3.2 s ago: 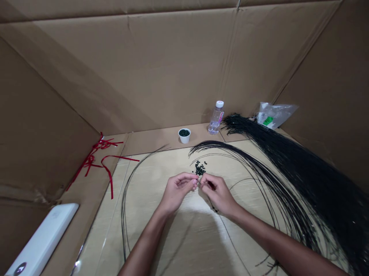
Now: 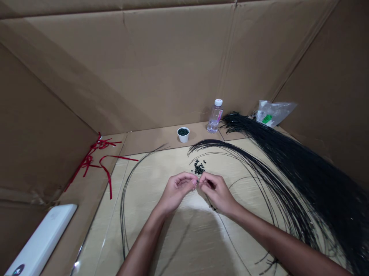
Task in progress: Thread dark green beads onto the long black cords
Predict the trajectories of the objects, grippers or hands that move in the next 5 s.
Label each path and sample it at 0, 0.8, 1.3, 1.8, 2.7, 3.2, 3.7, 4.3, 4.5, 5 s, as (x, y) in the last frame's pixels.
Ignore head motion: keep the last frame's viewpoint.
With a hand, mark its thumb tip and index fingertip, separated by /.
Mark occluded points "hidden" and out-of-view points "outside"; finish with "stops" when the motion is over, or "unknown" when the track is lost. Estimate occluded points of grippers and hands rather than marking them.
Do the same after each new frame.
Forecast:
long black cord: (223, 224) (222, 223) (222, 224) (223, 223) (219, 222) (218, 220) (217, 218) (222, 223) stops
left hand: (199, 181)/(198, 181) (199, 183)/(198, 179) (199, 181)/(196, 183) (192, 174)/(190, 176) (191, 173)/(195, 171) (194, 172)/(191, 174) (195, 175)/(195, 173) (197, 176)/(196, 174) stops

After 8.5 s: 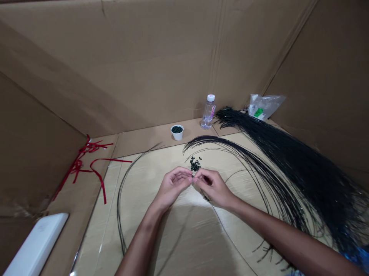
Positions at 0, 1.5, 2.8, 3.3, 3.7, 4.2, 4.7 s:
left hand: (196, 178)/(192, 175) (192, 173)/(189, 174) (192, 170)/(190, 171) (192, 170)/(191, 168) (193, 171)/(192, 169) stops

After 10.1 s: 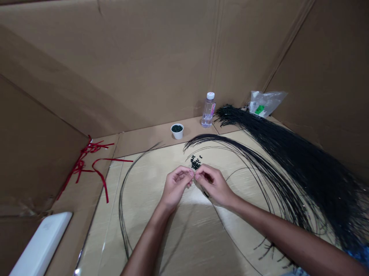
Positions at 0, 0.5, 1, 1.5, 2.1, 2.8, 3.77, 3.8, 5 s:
left hand: (196, 173)/(193, 176) (195, 172)/(193, 175) (194, 174)/(196, 171) (192, 176)/(196, 175) (190, 179)/(192, 182) (192, 178)/(196, 180) (170, 169)/(172, 172) (169, 169)/(172, 172) (196, 179)/(193, 180)
right hand: (196, 175)/(197, 182) (197, 176)/(198, 182) (196, 176)/(198, 182) (197, 177)/(198, 182) (194, 179)/(195, 185) (199, 177)/(192, 184) (194, 181)/(195, 190) stops

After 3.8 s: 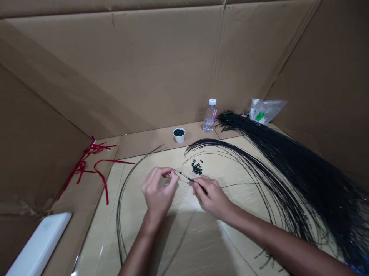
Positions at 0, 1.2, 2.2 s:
long black cord: (221, 227) (220, 230) (196, 171)
left hand: (171, 172)/(174, 175) (197, 183)/(194, 183) (168, 166)/(166, 169)
right hand: (195, 185)/(196, 195) (196, 183)/(198, 196) (205, 174)/(203, 182)

